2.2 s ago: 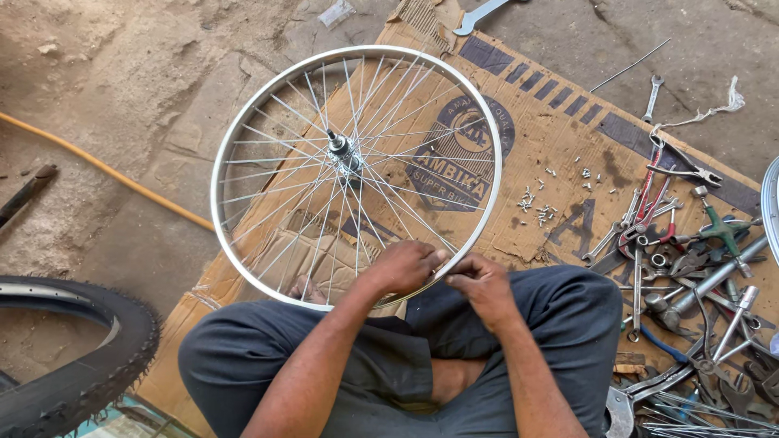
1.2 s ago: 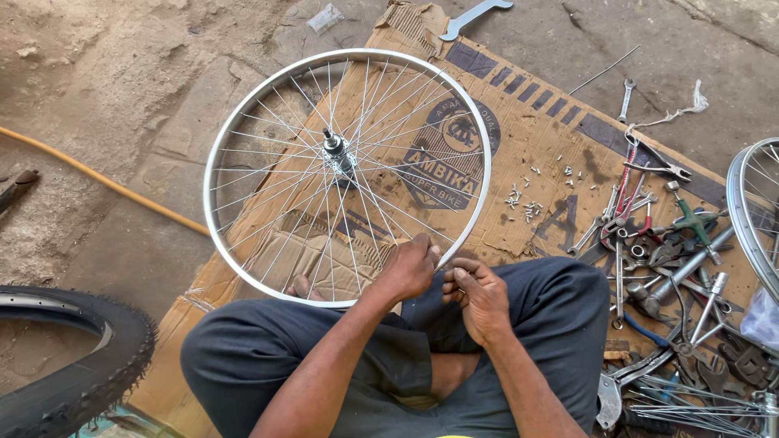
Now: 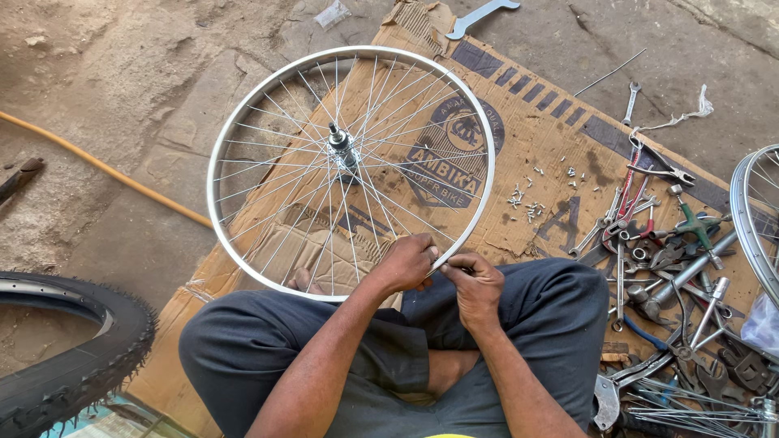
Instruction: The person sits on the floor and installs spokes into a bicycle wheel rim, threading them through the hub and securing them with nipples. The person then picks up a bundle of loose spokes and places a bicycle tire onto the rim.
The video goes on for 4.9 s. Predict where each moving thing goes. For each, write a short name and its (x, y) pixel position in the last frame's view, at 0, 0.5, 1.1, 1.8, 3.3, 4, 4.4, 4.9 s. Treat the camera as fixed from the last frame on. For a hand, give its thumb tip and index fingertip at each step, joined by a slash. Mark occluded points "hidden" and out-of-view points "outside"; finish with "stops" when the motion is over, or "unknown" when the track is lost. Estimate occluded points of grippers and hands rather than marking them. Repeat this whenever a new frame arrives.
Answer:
left hand: (436, 249)/(433, 258) (438, 249)/(433, 258) (437, 249)/(434, 255) (427, 254)/(420, 259) (372, 275)/(367, 271) (371, 189)/(357, 183) (378, 189)/(373, 184) (368, 187)/(384, 196)
right hand: (444, 268)/(450, 262) (437, 271)/(442, 269) (439, 266)/(446, 258) (434, 270)/(438, 265) (493, 226)/(492, 226) (485, 223)/(483, 224) stops

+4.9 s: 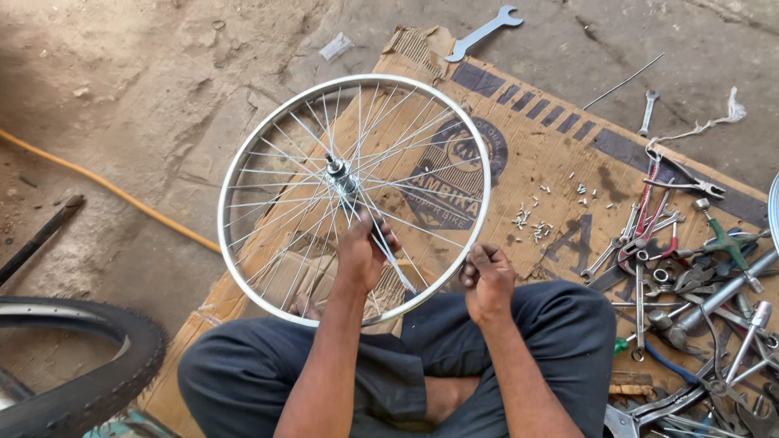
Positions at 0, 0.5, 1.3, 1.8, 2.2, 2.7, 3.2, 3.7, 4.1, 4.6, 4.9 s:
left hand: (362, 213)/(378, 222) (401, 274)/(389, 277) (429, 271)/(423, 273) (428, 270)/(421, 273) (426, 267)/(423, 272) (428, 269)/(423, 273) (433, 285)/(429, 282) (435, 280)/(432, 279) stops
right hand: (478, 247)/(478, 247) (479, 251)/(478, 249) (436, 304)/(439, 302) (437, 298)/(447, 295) stops

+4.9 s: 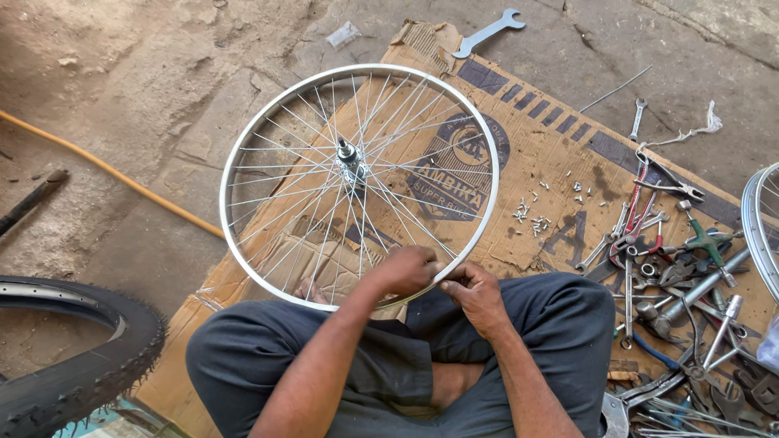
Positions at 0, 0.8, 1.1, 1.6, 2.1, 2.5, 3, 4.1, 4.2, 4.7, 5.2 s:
left hand: (438, 265)/(431, 267) (435, 263)/(421, 271) (434, 270)/(426, 272) (434, 267)/(427, 270) (441, 266)/(429, 270) (421, 265)/(423, 241) (453, 248)/(444, 244) (450, 252)/(445, 260) stops
right hand: (443, 284)/(445, 279) (492, 260)/(489, 252) (493, 258)/(490, 253) (444, 280)/(439, 281) (448, 280)/(444, 282) (472, 263)/(473, 257) (455, 271)/(452, 267) (451, 273)/(457, 270) stops

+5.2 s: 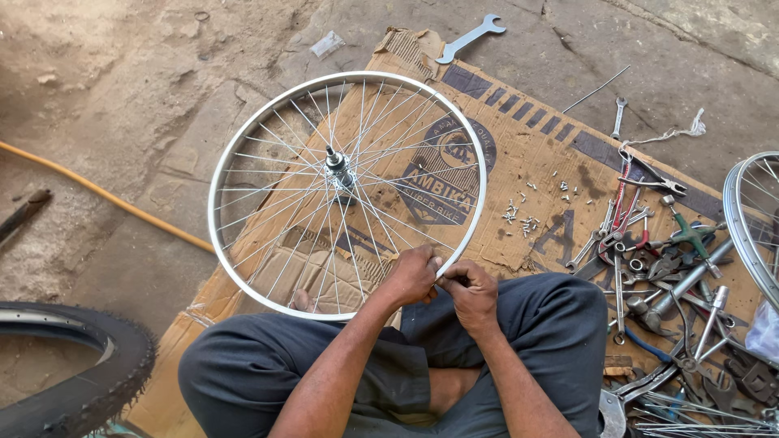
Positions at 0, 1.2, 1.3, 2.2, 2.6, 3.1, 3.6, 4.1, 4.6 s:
left hand: (439, 258)/(438, 265) (436, 263)/(426, 272) (435, 268)/(432, 272) (434, 273)/(429, 272) (429, 285)/(424, 287) (404, 296)/(389, 296) (380, 160)/(373, 189) (379, 199)/(379, 195) (402, 220)/(403, 221)
right hand: (440, 279)/(445, 276) (439, 281)/(441, 279) (441, 282)/(443, 281) (485, 256)/(481, 250) (485, 250)/(483, 246) (474, 250)/(478, 251) (465, 250)/(470, 250) (465, 252)/(471, 254) (468, 247)/(472, 247)

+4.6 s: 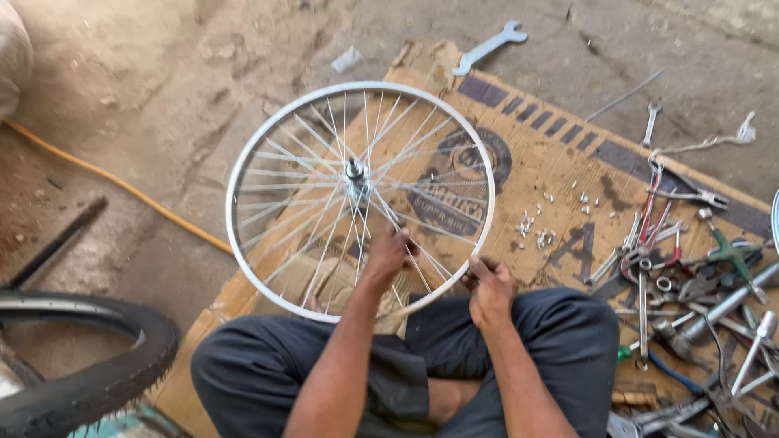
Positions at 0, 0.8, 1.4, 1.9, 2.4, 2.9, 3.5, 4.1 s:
silver spoked bicycle wheel: (359, 195) (354, 198) (352, 201) (353, 193) (349, 189) (342, 184) (348, 188) (346, 193)
left hand: (407, 233)/(409, 234) (431, 276)/(427, 272) (432, 276)/(426, 274) (428, 279)/(426, 274) (427, 274)/(420, 277) (423, 266)/(411, 272) (419, 269)/(412, 275) (425, 271)/(417, 277)
right hand: (476, 262)/(479, 261) (449, 294)/(452, 289) (433, 296)/(440, 295) (435, 294)/(440, 289) (430, 292)/(433, 288) (540, 274)/(551, 261) (648, 337)/(661, 347) outside

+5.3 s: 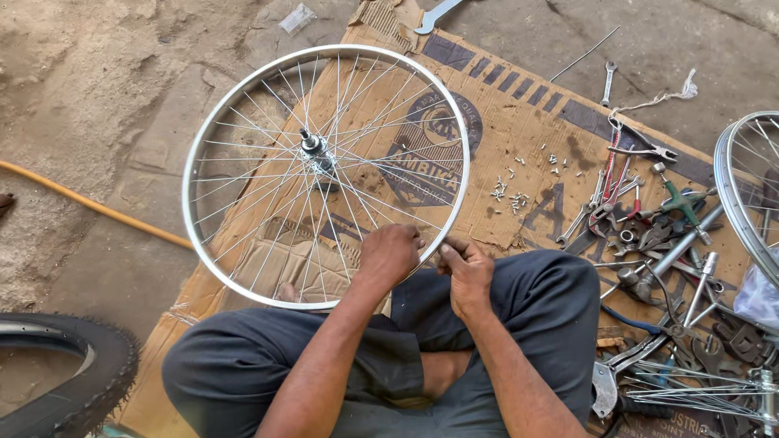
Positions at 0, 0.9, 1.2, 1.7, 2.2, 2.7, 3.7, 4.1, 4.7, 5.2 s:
silver spoked bicycle wheel: (324, 168) (323, 170) (321, 172) (323, 170) (324, 171) (321, 176) (333, 167) (333, 169) (342, 160) (717, 115)
left hand: (421, 237)/(416, 237) (423, 243)/(420, 252) (422, 242)/(419, 249) (423, 242)/(421, 251) (426, 244)/(422, 248) (426, 245)/(420, 250) (428, 252)/(423, 254) (425, 260)/(420, 262) (429, 260)/(418, 267) (626, 303)/(613, 294)
right hand: (444, 247)/(442, 240) (428, 262)/(432, 259) (428, 261)/(433, 257) (427, 260)/(429, 252) (428, 263)/(430, 258) (426, 266)/(429, 260) (517, 187)/(510, 182) (413, 209)/(429, 175) (447, 207)/(438, 186) (711, 275)/(757, 254)

